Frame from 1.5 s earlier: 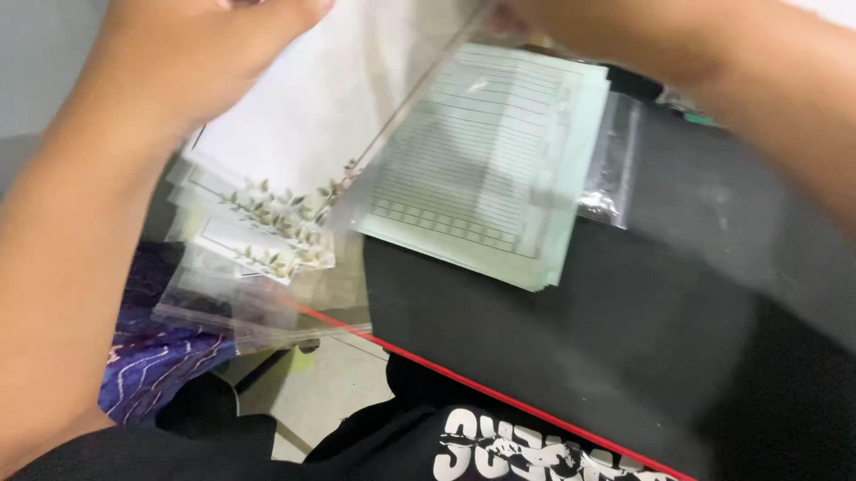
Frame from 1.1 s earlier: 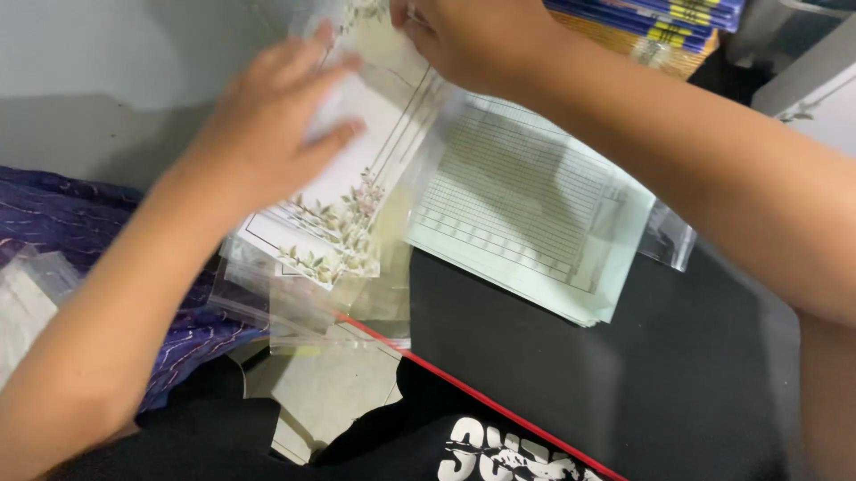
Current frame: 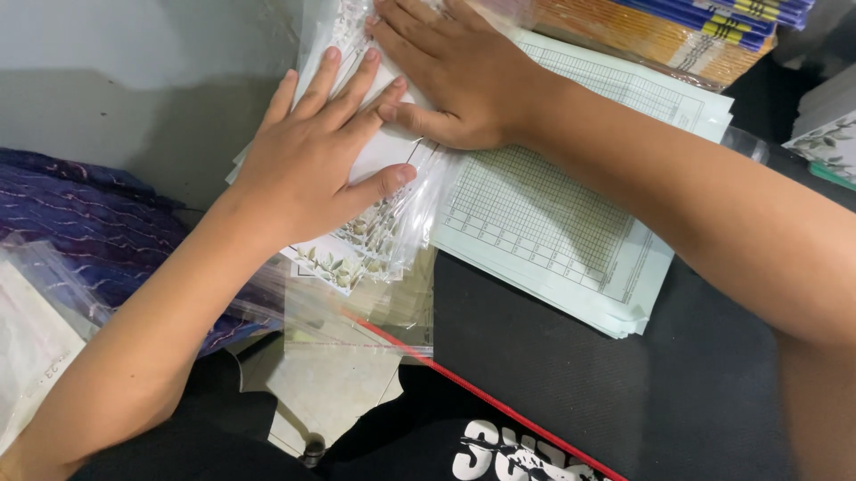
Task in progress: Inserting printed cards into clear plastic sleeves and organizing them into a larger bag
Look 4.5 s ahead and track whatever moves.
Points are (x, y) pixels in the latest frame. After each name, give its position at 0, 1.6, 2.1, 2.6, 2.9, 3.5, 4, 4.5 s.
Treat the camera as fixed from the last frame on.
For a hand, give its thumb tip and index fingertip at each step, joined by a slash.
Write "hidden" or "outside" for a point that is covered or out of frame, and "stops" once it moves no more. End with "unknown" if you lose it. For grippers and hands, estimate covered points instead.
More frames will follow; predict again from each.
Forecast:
white floral-bordered card: (832, 142) (832, 142) outside (855, 48) (692, 266) (660, 266) (712, 247) (711, 223)
left hand: (411, 173)/(402, 82) (687, 270)/(746, 118) outside outside (819, 282)/(754, 279) (806, 237)/(728, 268) (839, 199)/(735, 212) (840, 159)/(713, 176)
right hand: (389, 111)/(370, 24) (827, 329)/(834, 264) (833, 329)/(843, 272) outside outside outside outside outside

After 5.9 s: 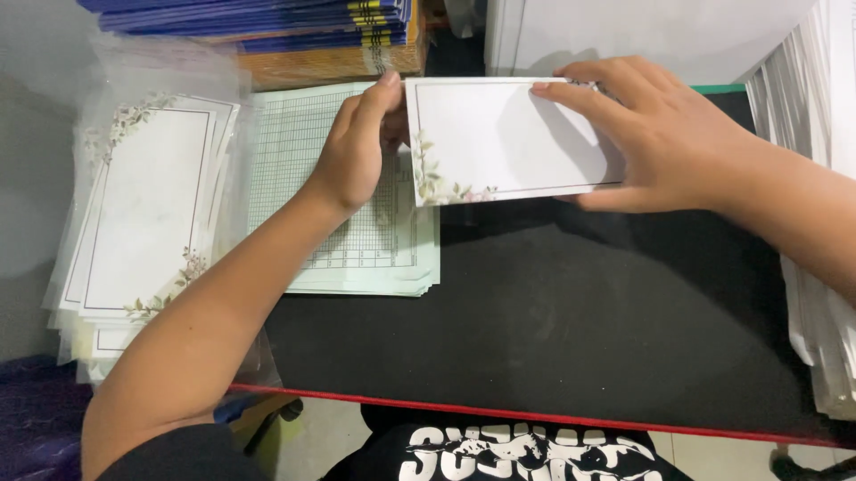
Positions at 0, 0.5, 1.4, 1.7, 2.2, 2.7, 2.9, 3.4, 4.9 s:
white floral-bordered card: (516, 139) (551, 91) (604, 153) (593, 188) stops
clear plastic sleeve: hidden (377, 165) (410, 123) (425, 147) (462, 199) (461, 189) (476, 189) (543, 108) (494, 205)
left hand: (400, 81)/(428, 136) (436, 158)/(404, 138) (399, 71)/(432, 71) (451, 122)/(492, 131) (474, 158)/(523, 170) (489, 186)/(515, 178) (491, 186)/(519, 157) (448, 128)/(462, 91) (500, 246)/(522, 200)
right hand: (580, 197)/(545, 87) (581, 160)/(572, 52) (632, 63)/(650, 105) (573, 156)/(568, 59) (557, 180)/(546, 175) (553, 196)/(536, 172) (553, 180)/(542, 178) (669, 39)/(668, 48) (587, 131)/(571, 121)

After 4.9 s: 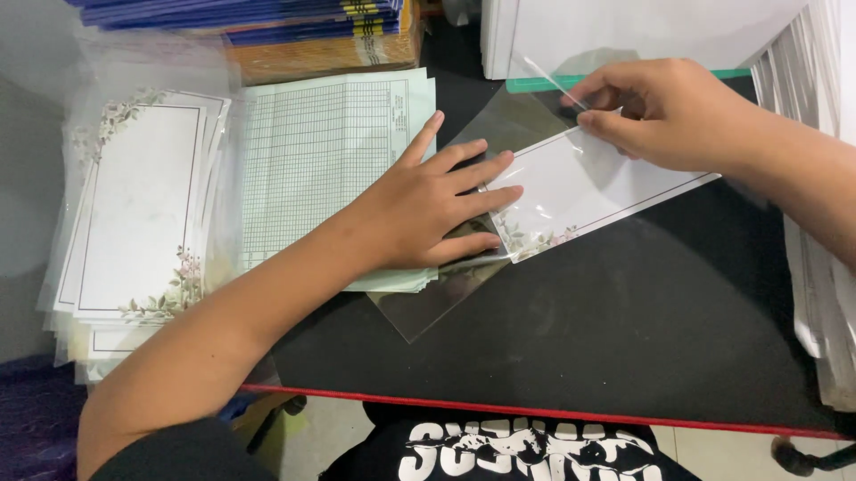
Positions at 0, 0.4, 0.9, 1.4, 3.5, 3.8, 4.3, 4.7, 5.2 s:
white floral-bordered card: (591, 179) (591, 179) (591, 179) (591, 179) (616, 89) (607, 114) (591, 152) (581, 152) (567, 132)
clear plastic sleeve: (488, 200) (480, 181) (462, 164) (463, 155) (423, 142) (426, 142) (423, 146) (427, 151) (428, 137)
left hand: (496, 242)/(518, 194) (481, 219)/(485, 186) (474, 203)/(497, 165) (487, 205)/(479, 165) (460, 152)/(462, 138) (456, 156)/(453, 130) (465, 168)/(456, 129) (476, 226)/(466, 126) (481, 201)/(476, 119)
right hand: (584, 121)/(568, 112) (590, 144)/(586, 150) (581, 157)/(584, 152) (581, 151)/(583, 152) (628, 35)/outside (612, 66)/(612, 38) (582, 184)/(560, 92) (580, 208)/(553, 94) (575, 190)/(548, 77)

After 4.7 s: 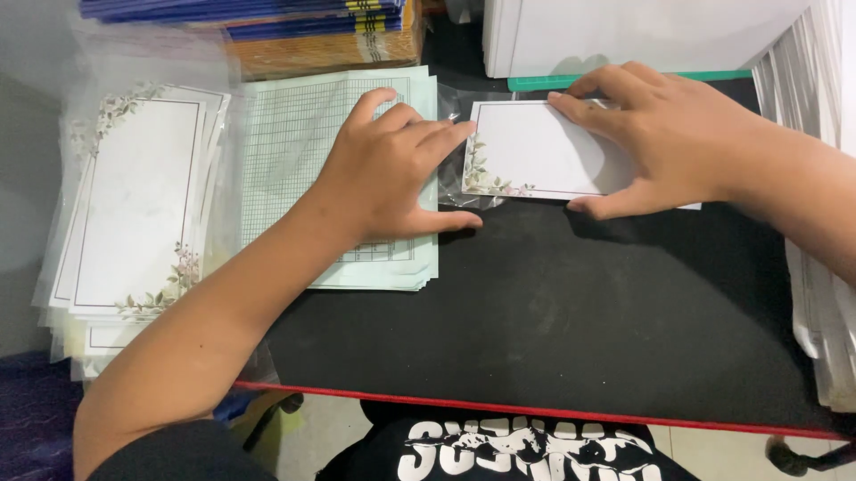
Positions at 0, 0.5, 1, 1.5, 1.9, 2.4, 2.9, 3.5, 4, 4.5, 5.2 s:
white floral-bordered card: (583, 152) (570, 132) (552, 135) (529, 73) (536, 91) (478, 134) (428, 135) (388, 138) (394, 139) (445, 145) (441, 144)
clear plastic sleeve: (428, 150) (430, 136) (429, 140) (422, 124) (421, 125) (434, 138) (435, 139) (422, 151) (434, 157) (479, 171) (472, 162)
left hand: (477, 226)/(468, 124) (482, 201)/(478, 117) (453, 128)/(476, 112) (429, 110)/(455, 92) (421, 110)/(455, 90) (455, 129)/(480, 115) (468, 133)/(489, 123) (485, 162)/(511, 149) (490, 178)/(519, 157) (507, 239)/(530, 190) (505, 224)/(538, 186)
right hand: (582, 209)/(556, 94) (577, 191)/(551, 76) (567, 187)/(565, 77) (598, 103)/(606, 76) (612, 55)/(606, 85) (591, 123)/(551, 104) (572, 154)/(547, 142) (567, 219)/(516, 165) (566, 171)/(550, 116) (575, 151)/(578, 147) (574, 131)/(557, 154)

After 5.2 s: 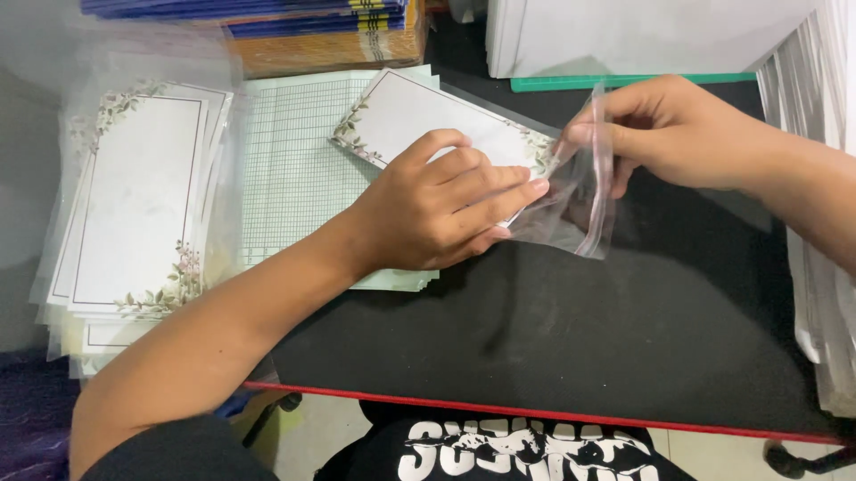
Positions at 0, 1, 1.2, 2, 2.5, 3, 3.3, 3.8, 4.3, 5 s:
white floral-bordered card: (444, 144) (483, 155) (477, 177) (513, 199) (517, 197) (550, 167) (575, 134) (327, 168) (293, 201) (365, 181)
clear plastic sleeve: (475, 163) (488, 162) (483, 181) (519, 203) (525, 200) (557, 170) (583, 137) (335, 171) (300, 201) (371, 182)
left hand: (508, 226)/(541, 188) (524, 253)/(512, 87) (532, 234)/(507, 99) (488, 167)/(476, 134) (473, 144)/(471, 142) (489, 223)/(477, 184) (501, 314)/(430, 234) (195, 55)/(188, 121) (232, 158)/(207, 85) (366, 144)/(350, 80)
right hand: (577, 132)/(559, 155) (589, 136)/(583, 95) (574, 160)/(569, 124) (573, 132)/(561, 123) (576, 130)/(587, 154) (612, 106)/(628, 126) (646, 16)/(662, 12) (401, 19)/(416, 14) (317, 91)/(318, 87) (385, 109)/(367, 74)

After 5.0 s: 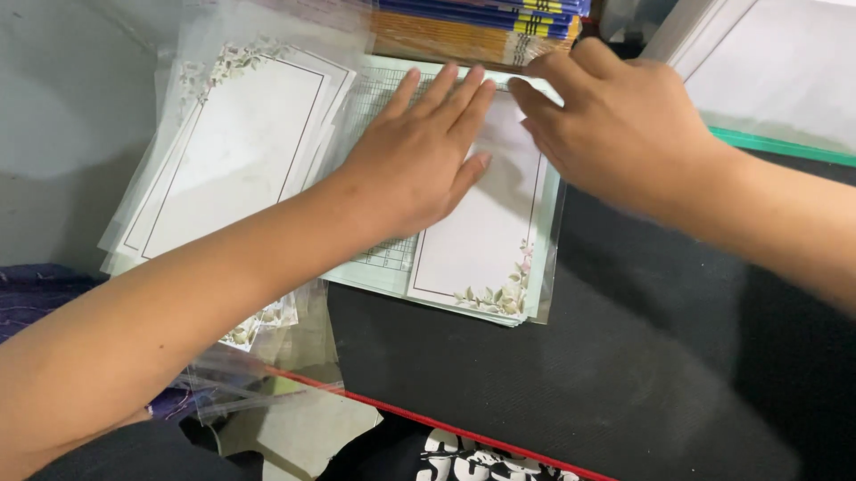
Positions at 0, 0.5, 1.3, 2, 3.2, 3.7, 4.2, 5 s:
white floral-bordered card: (481, 198) (482, 299) stops
clear plastic sleeve: (488, 200) (495, 306) stops
floral card in a clear sleeve: (230, 158) (230, 158) (241, 169) (509, 170) (598, 188) (522, 175) (506, 187) (505, 185)
left hand: (494, 159)/(490, 84) (466, 220)/(453, 123) (269, 200)/(251, 141) (464, 79)/outside (461, 94)/(490, 65) (481, 109)/(459, 75) (478, 136)/(475, 105) (494, 151)/(470, 110)
right hand: (524, 126)/(518, 83) (504, 226)/(491, 123) (435, 164)/(427, 147) (585, 77)/(559, 45) (647, 80)/(640, 66) (582, 80)/(594, 53) (589, 91)/(638, 60) (594, 118)/(586, 118)

